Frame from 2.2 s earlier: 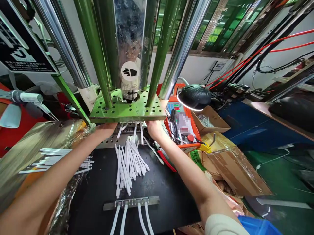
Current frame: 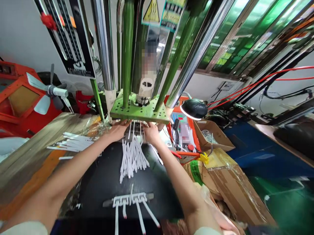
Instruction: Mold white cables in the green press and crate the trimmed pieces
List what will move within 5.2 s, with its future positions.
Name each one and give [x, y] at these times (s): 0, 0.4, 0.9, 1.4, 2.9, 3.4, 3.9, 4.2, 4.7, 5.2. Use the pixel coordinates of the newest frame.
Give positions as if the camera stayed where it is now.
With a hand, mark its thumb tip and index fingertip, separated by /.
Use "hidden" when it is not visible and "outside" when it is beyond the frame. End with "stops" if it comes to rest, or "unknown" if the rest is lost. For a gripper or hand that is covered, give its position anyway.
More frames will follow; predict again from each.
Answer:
slotted metal fixture bar: [129, 200] [129, 200] [129, 200] [129, 200] [129, 200] [129, 200] [129, 200] [139, 189] [127, 188] [127, 188]
white plastic runner: [130, 196] [130, 196] [130, 196] [130, 196] [154, 157] [193, 181] hidden hidden hidden hidden
set of four white cables: [132, 214] [132, 214] [132, 214] [132, 214] [132, 214] [132, 214] [132, 214] [142, 211] [142, 150] hidden
right hand: [145, 130]/[141, 125] [169, 216]/[165, 194] [176, 210]/[165, 191] [171, 212]/[164, 190] [159, 157]/[154, 156] [220, 194]/[211, 183] [174, 204]/[171, 188] [147, 203]/[138, 197] [144, 151]/[145, 148] [97, 143]/[95, 145]

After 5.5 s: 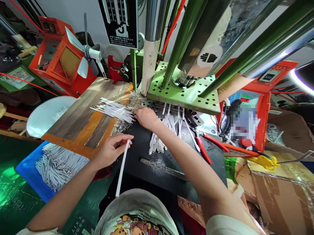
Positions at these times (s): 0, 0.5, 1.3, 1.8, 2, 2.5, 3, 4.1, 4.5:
slotted metal fixture bar: [163, 169] [163, 169] [163, 166] [162, 167] [162, 167] [159, 166] [162, 168] [156, 157] [156, 157]
slotted metal fixture bar: hidden hidden [176, 93] [176, 93] [176, 93] [176, 93] [176, 93] [180, 97] [182, 99]
white plastic runner: hidden hidden [176, 91] [176, 91] [176, 91] [176, 91] [176, 91] [180, 96] [182, 98]
set of four white cables: hidden hidden hidden hidden hidden hidden [165, 187] [158, 169] [158, 169]
left hand: [128, 143]/[133, 138] [139, 160]/[142, 158] [160, 168]/[162, 167] [129, 117]/[128, 120] [130, 115]/[129, 117] [142, 154]/[144, 148] [153, 165]/[157, 165] [172, 92]/[171, 86] [166, 98]/[172, 92]
right hand: [136, 115]/[136, 115] [145, 127]/[141, 124] [173, 175]/[168, 173] [136, 117]/[136, 117] [141, 118]/[139, 118] [180, 177]/[176, 175] [179, 177]/[173, 174] unknown

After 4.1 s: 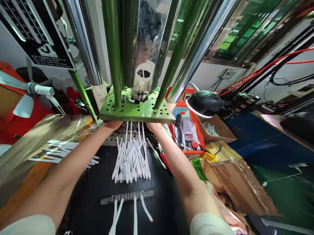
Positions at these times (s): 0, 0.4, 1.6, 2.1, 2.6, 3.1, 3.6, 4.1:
slotted metal fixture bar: [128, 196] [128, 196] [136, 124] [135, 123] [133, 123] [133, 121] hidden hidden
slotted metal fixture bar: [137, 123] [139, 125] [124, 215] stops
white plastic runner: [137, 122] [139, 123] [125, 211] stops
set of four white cables: [135, 132] [138, 136] outside stops
set of four white cables: [128, 213] [128, 213] [136, 135] [135, 133] [134, 131] [135, 135] stops
left hand: [130, 119]/[129, 114] [126, 126]/[130, 119] [122, 132]/[125, 128] unknown

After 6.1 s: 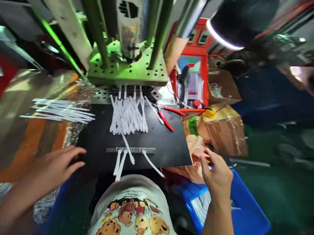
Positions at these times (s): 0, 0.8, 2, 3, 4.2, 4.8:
slotted metal fixture bar: [131, 150] [116, 150] [121, 151] [125, 149] stops
set of four white cables: [130, 161] [110, 169] hidden hidden hidden hidden
left hand: [83, 159]/[84, 156] [108, 134]/[104, 144] [84, 122]/[86, 125] [120, 153]/[122, 153] [82, 143]/[81, 138] [113, 154]/[117, 152]
right hand: [201, 154]/[201, 146] [114, 167]/[110, 158] [81, 109]/[83, 110] [135, 154]/[129, 154] [124, 124]/[120, 124] [139, 151]/[134, 152]

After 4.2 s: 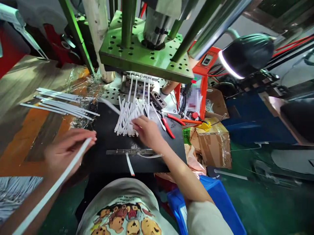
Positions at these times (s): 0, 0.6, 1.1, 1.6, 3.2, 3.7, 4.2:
slotted metal fixture bar: [140, 77] [140, 77] [141, 79] hidden [134, 158] stops
set of four white cables: [140, 89] [140, 89] [140, 91] [141, 89] [139, 173] stops
set of four white cables: hidden [138, 166] [137, 162] [137, 162] [140, 92] stops
left hand: [94, 141]/[95, 136] [119, 155]/[123, 154] [123, 87]/[128, 83] [130, 79]/[133, 74] [129, 73]/[129, 68] [134, 78]/[131, 68] [125, 85]/[131, 80]
right hand: [133, 126]/[129, 126] [144, 155]/[139, 155] [157, 86]/[154, 84] [158, 78]/[155, 79] [155, 73]/[153, 72] unknown

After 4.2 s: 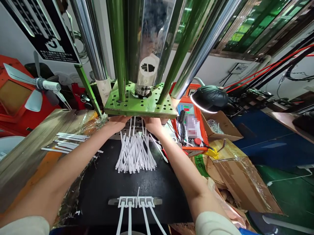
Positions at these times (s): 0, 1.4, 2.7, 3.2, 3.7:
white plastic runner: [137, 198] [137, 198] [132, 179] [169, 180] hidden
left hand: [126, 120]/[131, 115] [87, 208]/[99, 193] [113, 172]/[120, 166] unknown
right hand: [144, 115]/[140, 112] [183, 209]/[170, 190] [146, 156]/[139, 157] [196, 178]/[188, 170] [200, 205]/[197, 195]

